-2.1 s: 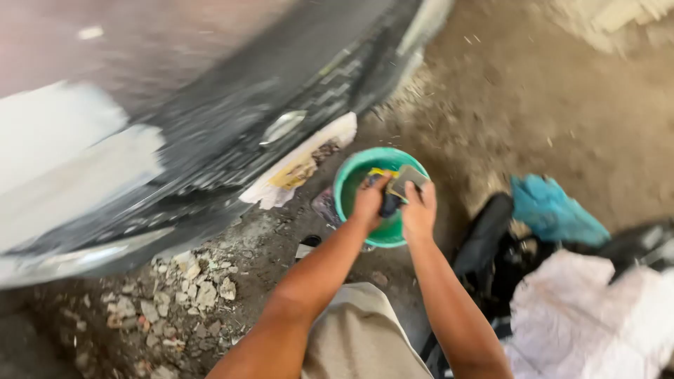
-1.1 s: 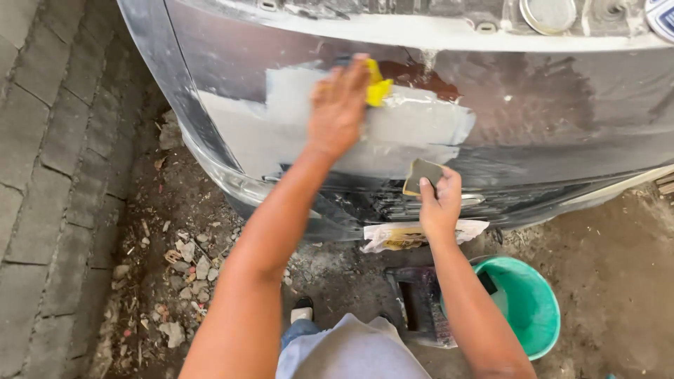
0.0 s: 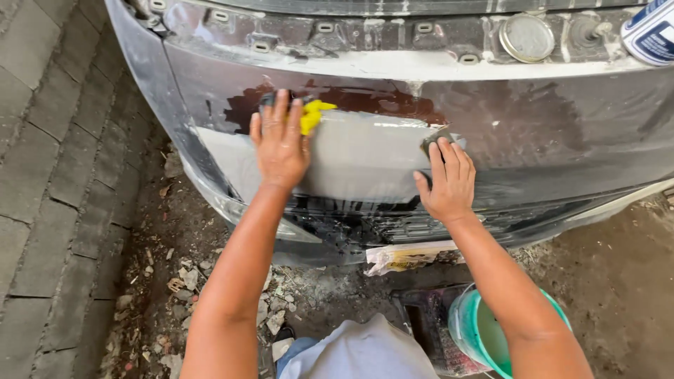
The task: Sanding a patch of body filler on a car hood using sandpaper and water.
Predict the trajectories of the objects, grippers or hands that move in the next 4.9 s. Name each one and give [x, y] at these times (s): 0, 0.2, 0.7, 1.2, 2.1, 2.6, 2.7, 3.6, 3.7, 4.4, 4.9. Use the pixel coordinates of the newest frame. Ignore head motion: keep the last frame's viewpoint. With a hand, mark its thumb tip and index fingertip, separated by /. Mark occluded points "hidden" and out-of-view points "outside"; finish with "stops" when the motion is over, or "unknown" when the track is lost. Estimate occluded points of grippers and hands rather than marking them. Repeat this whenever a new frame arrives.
yellow and dark gray rag: [298, 112] [284, 109] [271, 112] [257, 96] [259, 93] [266, 96] [264, 96] [252, 95] stops
gray sandpaper block: [439, 145] [387, 136] [395, 132] [365, 130] [377, 126] [323, 131] [329, 130] [289, 148] [293, 122] [306, 100] [286, 148]
left hand: [308, 132]/[296, 101] [294, 128]/[280, 97] [284, 123]/[265, 96] [264, 105]/[253, 85] [268, 103]/[255, 81] [276, 109]/[263, 86] [275, 110]/[262, 86] [256, 105]/[244, 84] stops
right hand: [417, 171]/[433, 146] [361, 171]/[383, 134] [356, 159]/[388, 128] [329, 160]/[361, 126] [337, 156]/[373, 126] [310, 168]/[330, 131] [314, 167]/[332, 127] [294, 178]/[288, 138] [298, 170]/[289, 127] [296, 157]/[291, 113] [291, 180]/[281, 142]

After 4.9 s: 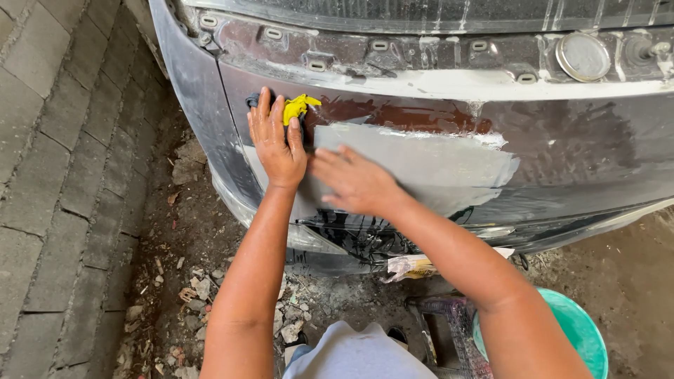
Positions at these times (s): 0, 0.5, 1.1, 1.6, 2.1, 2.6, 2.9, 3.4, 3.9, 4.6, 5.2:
yellow and dark gray rag: [290, 108] [290, 109] [290, 109] [290, 112] [305, 116] [330, 128] [332, 130] [310, 131] [298, 122] [391, 125] [463, 118]
gray sandpaper block: [321, 159] [325, 149] [323, 153] [367, 123] [377, 127] [407, 140] [384, 145] [424, 141] [427, 144] [453, 139] [467, 151]
left hand: [293, 120]/[280, 97] [295, 120]/[282, 98] [296, 121]/[283, 98] [295, 121]/[282, 98] [320, 129]/[301, 103] [337, 145]/[328, 125] [346, 154]/[325, 123] [319, 147]/[298, 124] [315, 152]/[296, 121] [397, 161]/[389, 131] [454, 141]/[466, 111]
right hand: [326, 192]/[317, 153] [330, 185]/[328, 144] [329, 188]/[318, 147] [351, 176]/[356, 133] [353, 184]/[357, 140] [381, 185]/[388, 148] [367, 188]/[376, 150] [387, 180]/[406, 144] [386, 179]/[419, 146] [423, 173]/[441, 143] [430, 180]/[459, 153]

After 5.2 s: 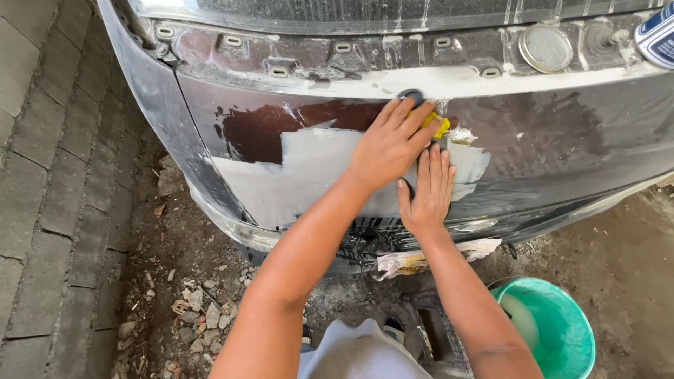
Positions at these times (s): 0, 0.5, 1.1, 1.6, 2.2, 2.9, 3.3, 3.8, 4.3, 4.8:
yellow and dark gray rag: [425, 117] [324, 86] [257, 119] [261, 139] [265, 144] [259, 141] stops
gray sandpaper block: [435, 148] [359, 132] [302, 160] [311, 118] [311, 130] [296, 164] [320, 122] [294, 168] [320, 142] [315, 123]
left hand: [419, 140]/[428, 110] [338, 107]/[330, 86] [267, 133]/[252, 118] [270, 152]/[257, 138] [274, 156]/[260, 141] [269, 155]/[255, 138] stops
right hand: [401, 179]/[427, 152] [334, 176]/[354, 137] [303, 206]/[297, 168] [313, 170]/[306, 125] [305, 180]/[301, 139] [298, 210]/[288, 171] [307, 172]/[308, 129] [300, 208]/[285, 171] [314, 198]/[312, 151] [307, 173]/[304, 130]

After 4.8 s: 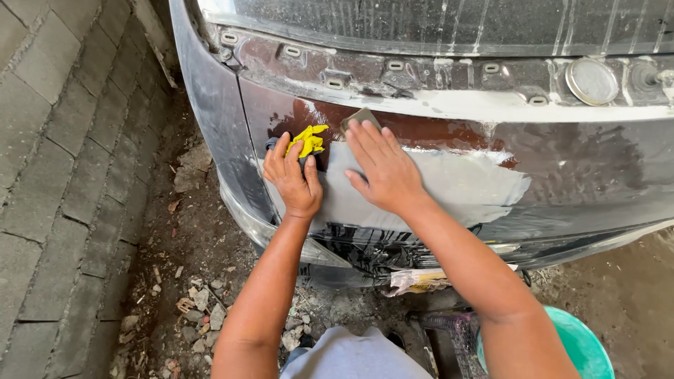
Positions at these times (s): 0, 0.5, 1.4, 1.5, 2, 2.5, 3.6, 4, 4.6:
yellow and dark gray rag: [303, 144] [302, 143] [318, 132] [319, 131] [311, 118] [313, 118] [315, 124] [312, 119] [311, 119]
gray sandpaper block: [361, 125] [337, 150] [381, 152] [404, 143] [363, 146] [333, 182] [339, 155] [388, 143] [365, 146]
left hand: [311, 158]/[299, 141] [310, 158]/[298, 141] [327, 148]/[319, 125] [329, 148]/[320, 124] [318, 133]/[307, 109] [319, 134]/[310, 111] [316, 136]/[309, 113] [317, 134]/[303, 107] [315, 136]/[302, 110]
right hand: [348, 172]/[352, 131] [337, 197]/[327, 158] [373, 200]/[372, 160] [376, 191]/[392, 146] [354, 199]/[354, 153] [337, 226]/[325, 189] [341, 203]/[329, 159] [376, 192]/[379, 151] [356, 195]/[355, 152]

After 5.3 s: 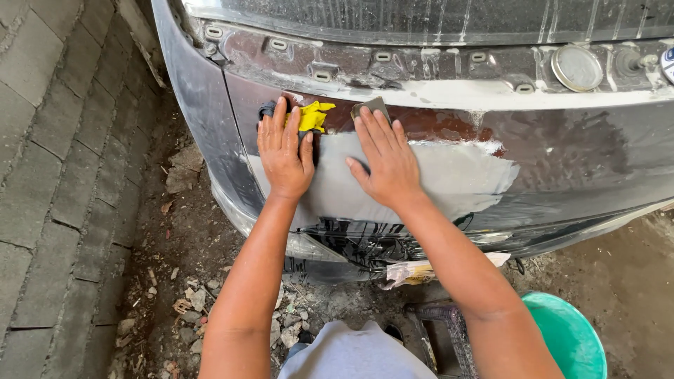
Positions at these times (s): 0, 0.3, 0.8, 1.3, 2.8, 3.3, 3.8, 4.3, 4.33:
yellow and dark gray rag: [303, 117] [303, 119] [304, 119] [301, 119] [299, 120] [301, 119] [466, 128] [310, 121] [317, 121]
gray sandpaper block: [371, 114] [344, 161] [375, 115] [347, 133] [447, 123] [396, 147] [481, 157] [450, 134] [440, 130]
left hand: [308, 134]/[295, 107] [309, 135]/[295, 108] [308, 135]/[296, 109] [307, 135]/[295, 110] [306, 134]/[292, 110] [312, 134]/[294, 109] [463, 152]/[465, 122] [322, 137]/[301, 110] [333, 143]/[313, 114]
right hand: [349, 160]/[359, 119] [346, 207]/[337, 166] [347, 166]/[360, 122] [329, 191]/[339, 139] [394, 167]/[422, 130] [366, 188]/[385, 147] [443, 178]/[469, 152] [415, 164]/[441, 135] [408, 162]/[431, 132]

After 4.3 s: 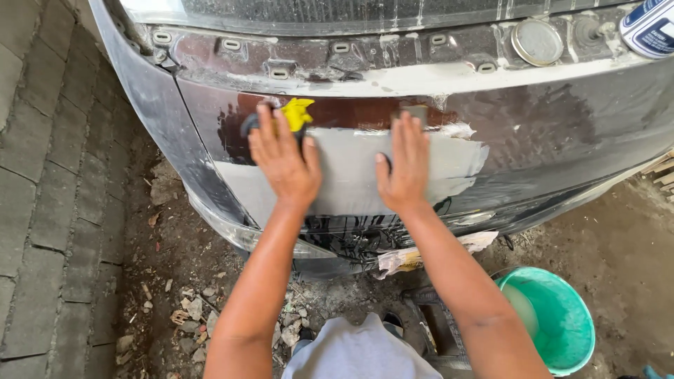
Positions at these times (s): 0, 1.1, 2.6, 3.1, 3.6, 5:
yellow and dark gray rag: [286, 117] [346, 169] [462, 104] [460, 106] [469, 108] [465, 115]
gray sandpaper block: [413, 118] [352, 116] [314, 131] [325, 131] [350, 134] [413, 143]
left hand: [305, 139]/[281, 110] [365, 196]/[358, 128] [356, 163]/[324, 130] [362, 165]/[334, 131] [383, 167]/[360, 135] [429, 180]/[424, 147]
right hand: [384, 153]/[404, 120] [348, 169]/[346, 158] [456, 118]/[473, 89] [455, 119]/[471, 90] [460, 117]/[478, 88] [464, 124]/[472, 96]

